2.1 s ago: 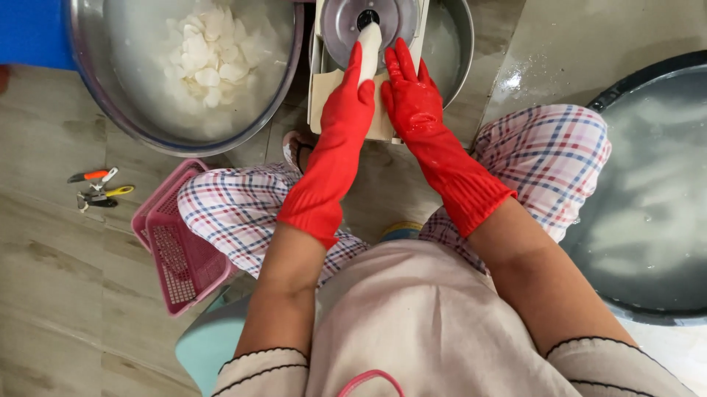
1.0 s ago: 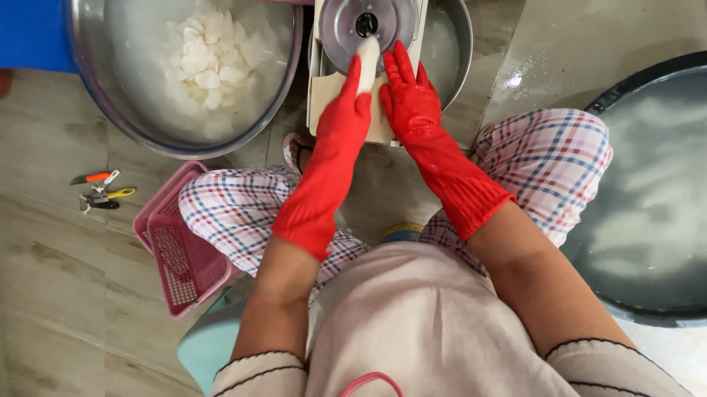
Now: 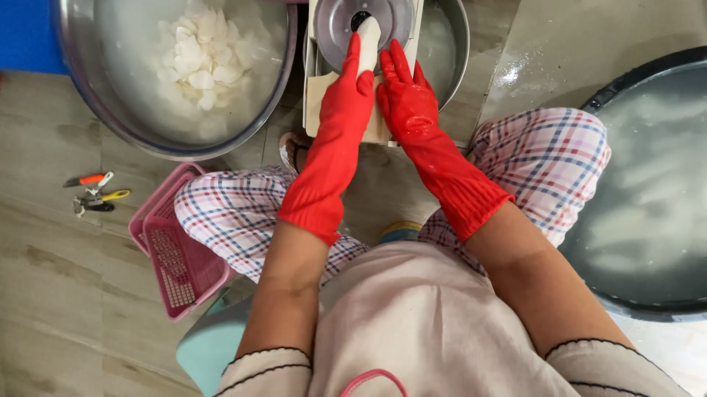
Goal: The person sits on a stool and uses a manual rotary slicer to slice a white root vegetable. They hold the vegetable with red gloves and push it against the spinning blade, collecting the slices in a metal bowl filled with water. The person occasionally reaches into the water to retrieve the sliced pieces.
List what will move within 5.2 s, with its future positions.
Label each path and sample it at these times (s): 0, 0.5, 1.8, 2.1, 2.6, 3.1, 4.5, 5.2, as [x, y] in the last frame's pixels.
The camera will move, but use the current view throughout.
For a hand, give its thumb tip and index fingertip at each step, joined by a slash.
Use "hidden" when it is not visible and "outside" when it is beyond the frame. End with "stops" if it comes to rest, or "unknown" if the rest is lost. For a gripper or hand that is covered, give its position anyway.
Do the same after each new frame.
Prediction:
peeled white root vegetable: [368, 45] [365, 47] [353, 108] [361, 58] [361, 56] [359, 45] [369, 44] [362, 94]
left hand: [360, 75]/[352, 38] [359, 74]/[349, 40] [347, 136]/[340, 102] [355, 83]/[346, 50] [354, 80]/[347, 48] [354, 58]/[346, 35] [367, 71]/[357, 43] [361, 129]/[350, 99]
right hand: [386, 87]/[386, 52] [385, 87]/[384, 51] [381, 84]/[381, 50] [383, 87]/[383, 51] [382, 87]/[383, 53] [387, 87]/[384, 51] [389, 77]/[383, 89] [390, 78]/[381, 82]

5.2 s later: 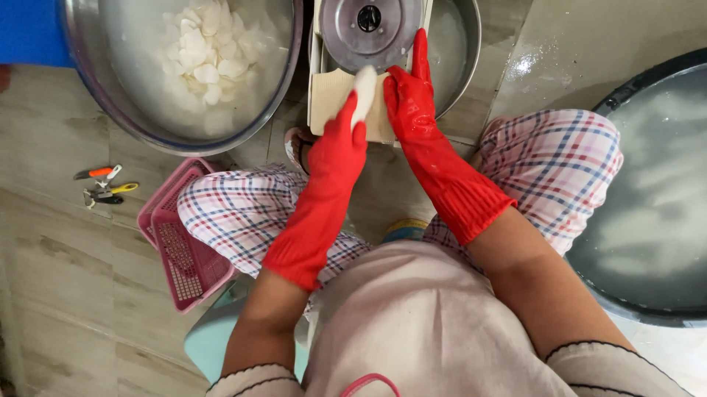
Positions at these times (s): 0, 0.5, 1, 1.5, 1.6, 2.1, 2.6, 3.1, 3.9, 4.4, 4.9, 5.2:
peeled white root vegetable: [363, 92] [364, 83] [363, 80] [365, 67] [360, 103] [361, 102] [363, 96] [361, 92] [367, 55] [366, 58] [366, 67] [360, 88]
left hand: [362, 127]/[351, 96] [361, 117]/[352, 86] [360, 109]/[351, 79] [362, 97]/[354, 71] [358, 130]/[347, 104] [358, 130]/[346, 104] [360, 125]/[351, 100] [358, 118]/[349, 93] [365, 78]/[357, 56] [365, 82]/[356, 62] [364, 90]/[356, 70] [358, 112]/[351, 92]
right hand: [392, 76]/[383, 79] [391, 74]/[382, 81] [392, 77]/[383, 61] [392, 76]/[387, 50] [394, 71]/[418, 33] [392, 68]/[420, 33] [393, 77]/[402, 40] [389, 78]/[379, 81] [390, 80]/[379, 68] [389, 80]/[377, 83] [391, 79]/[413, 38] [391, 75]/[417, 36]

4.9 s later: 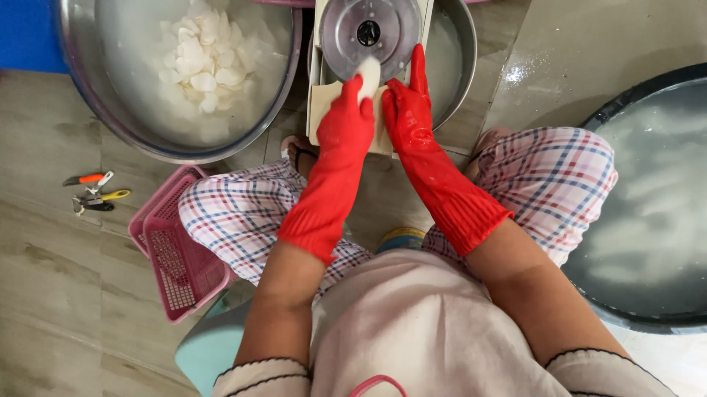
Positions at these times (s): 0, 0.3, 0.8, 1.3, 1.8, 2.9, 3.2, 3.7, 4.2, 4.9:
peeled white root vegetable: [368, 78] [362, 99] [363, 94] [365, 81] [368, 68] [358, 72] [361, 74] [362, 74] [363, 73] [363, 95]
left hand: [365, 101]/[357, 81] [360, 122]/[353, 102] [361, 117]/[354, 95] [361, 103]/[354, 82] [365, 89]/[357, 69] [365, 97]/[339, 66] [369, 99]/[344, 68] [369, 99]/[346, 70] [370, 99]/[346, 69] [366, 116]/[353, 95]
right hand: [394, 90]/[415, 51] [393, 87]/[419, 49] [394, 89]/[405, 54] [390, 93]/[380, 90] [390, 92]/[382, 97] [376, 122]/[398, 88] [378, 122]/[398, 92] [375, 121]/[395, 92] [379, 116]/[395, 89] [397, 89]/[428, 75]

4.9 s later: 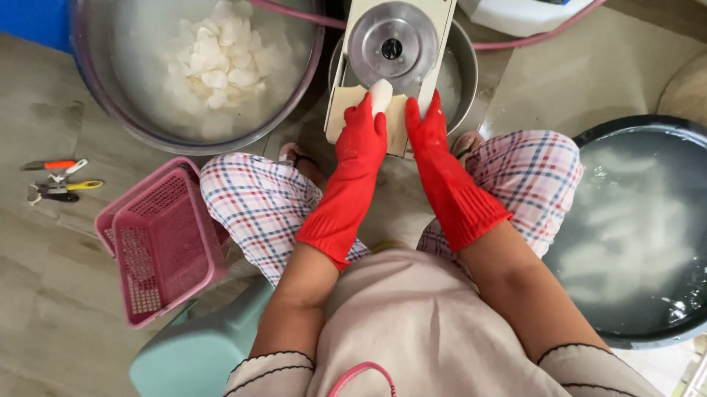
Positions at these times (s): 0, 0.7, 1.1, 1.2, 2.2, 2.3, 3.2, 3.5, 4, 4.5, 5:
peeled white root vegetable: [380, 96] [385, 105] [389, 88] [400, 63] [396, 63] [397, 59] [393, 77] [380, 110] [381, 106] [382, 103] [382, 95]
left hand: [381, 115]/[370, 96] [383, 124]/[377, 113] [388, 109]/[383, 104] [399, 81]/[392, 75] [394, 80]/[388, 77] [393, 75]/[386, 68] [391, 93]/[385, 87] [376, 127]/[371, 114] [378, 123]/[372, 111] [380, 121]/[373, 112] [380, 113]/[374, 106]
right hand: [411, 95]/[436, 88] [422, 83]/[441, 70] [419, 72]/[441, 61] stops

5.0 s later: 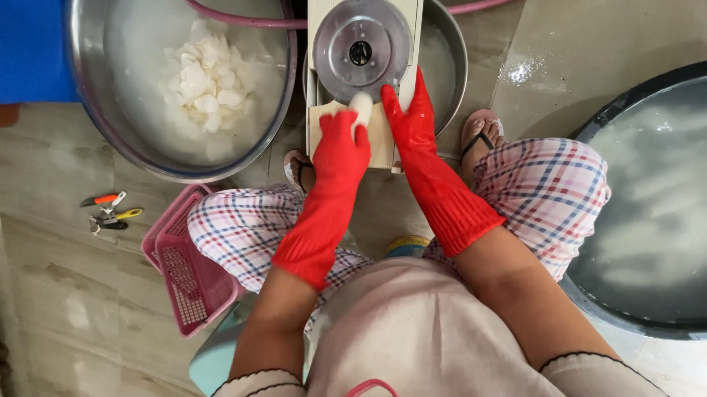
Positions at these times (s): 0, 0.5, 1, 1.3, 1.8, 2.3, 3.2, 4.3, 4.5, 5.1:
peeled white root vegetable: [360, 108] [363, 97] [363, 92] [368, 89] [362, 94] [363, 99] [358, 126] [359, 120] [370, 67] [364, 73]
left hand: [361, 128]/[353, 120] [362, 116]/[356, 106] [363, 110]/[355, 103] [368, 105]/[361, 99] [363, 109]/[355, 104] [364, 116]/[356, 110] [358, 141]/[350, 135] [358, 134]/[350, 128] [370, 79]/[363, 78] [364, 85]/[356, 82]

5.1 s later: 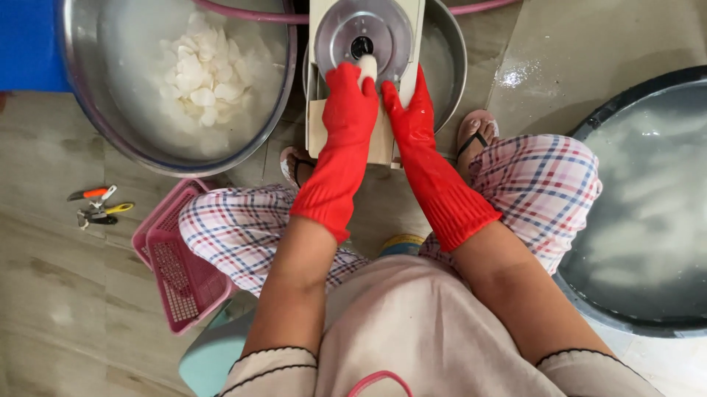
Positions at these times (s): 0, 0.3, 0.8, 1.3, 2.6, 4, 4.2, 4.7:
peeled white root vegetable: [367, 67] [361, 99] [361, 109] [360, 112] [371, 65] [364, 112] stops
left hand: [367, 80]/[359, 77] [363, 112]/[354, 109] [361, 121]/[354, 118] [360, 124]/[351, 123] [372, 70]/[363, 71] [362, 122]/[355, 108] [363, 124]/[356, 119] [362, 121]/[358, 131]

